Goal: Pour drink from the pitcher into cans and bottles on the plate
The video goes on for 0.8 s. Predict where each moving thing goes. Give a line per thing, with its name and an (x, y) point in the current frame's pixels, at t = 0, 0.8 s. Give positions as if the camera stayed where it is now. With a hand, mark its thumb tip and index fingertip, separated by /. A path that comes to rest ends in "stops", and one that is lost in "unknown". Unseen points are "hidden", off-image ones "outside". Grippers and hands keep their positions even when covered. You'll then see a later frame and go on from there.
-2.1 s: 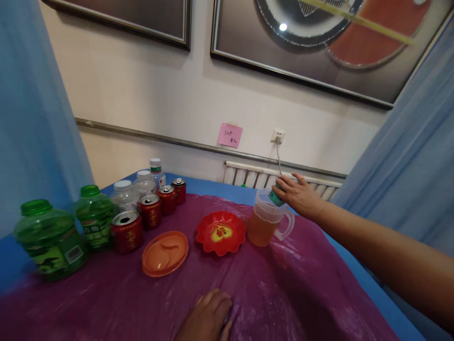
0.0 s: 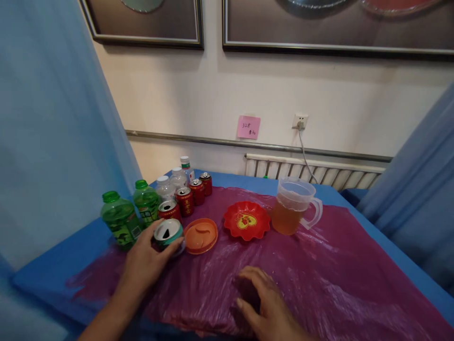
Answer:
left hand: (180, 237)/(167, 222) (184, 243)/(177, 229)
right hand: (244, 303)/(238, 278) (261, 307)/(253, 297)

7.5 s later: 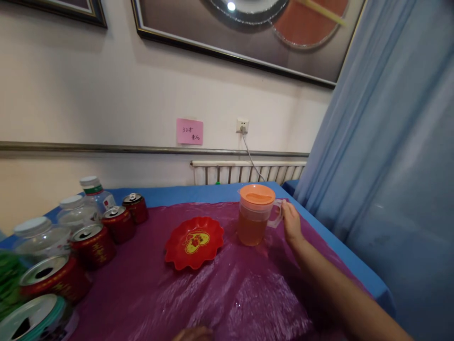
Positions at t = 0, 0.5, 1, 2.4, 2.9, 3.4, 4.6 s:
right hand: (285, 202)/(282, 210) (249, 271)/(240, 277) (282, 256)/(249, 267) (242, 185)/(225, 214) (208, 202)/(200, 237) (170, 309)/(165, 325) outside

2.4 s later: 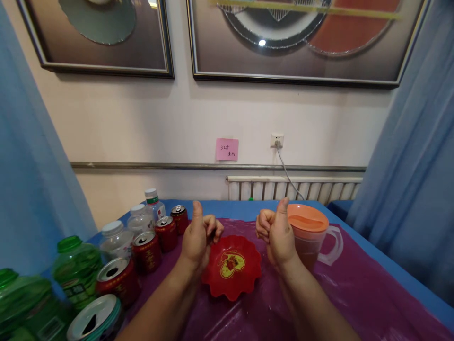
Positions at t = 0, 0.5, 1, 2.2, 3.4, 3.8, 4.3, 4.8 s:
green drink can: (97, 323) (97, 323) (97, 323) hidden (239, 267) (229, 257) stops
clear plastic pitcher: (306, 241) (306, 241) (306, 241) (306, 241) (306, 241) (306, 241) (302, 248) (303, 253)
left hand: (198, 200)/(209, 235) (227, 212)/(223, 242) (262, 245)/(254, 263) unknown
right hand: (290, 199)/(269, 232) (252, 217)/(243, 256) (210, 337)/outside outside (237, 294)/(248, 259) (302, 282)/(310, 251) (339, 232)/(336, 245) (332, 219)/(347, 242)

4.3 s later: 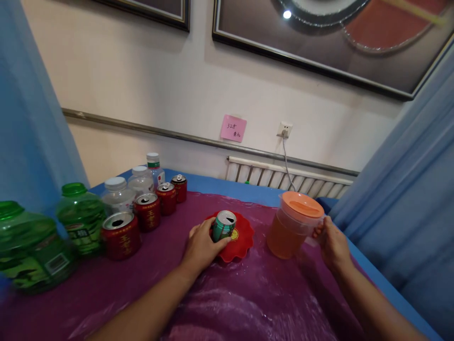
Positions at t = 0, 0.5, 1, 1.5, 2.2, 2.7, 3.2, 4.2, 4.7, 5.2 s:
green drink can: (224, 227) (226, 229) (228, 232) stops
clear plastic pitcher: (292, 227) (295, 229) (284, 247) (278, 247) stops
orange pitcher lid: (302, 206) (299, 200) (272, 214) (262, 215) stops
left hand: (229, 237)/(220, 219) (232, 239)/(223, 222) (233, 244)/(228, 226) (233, 247)/(228, 228) stops
right hand: (327, 218)/(320, 229) (325, 206)/(332, 227) (300, 206)/(313, 225) (288, 206)/(303, 223) (285, 206)/(299, 223) (285, 207)/(301, 225) stops

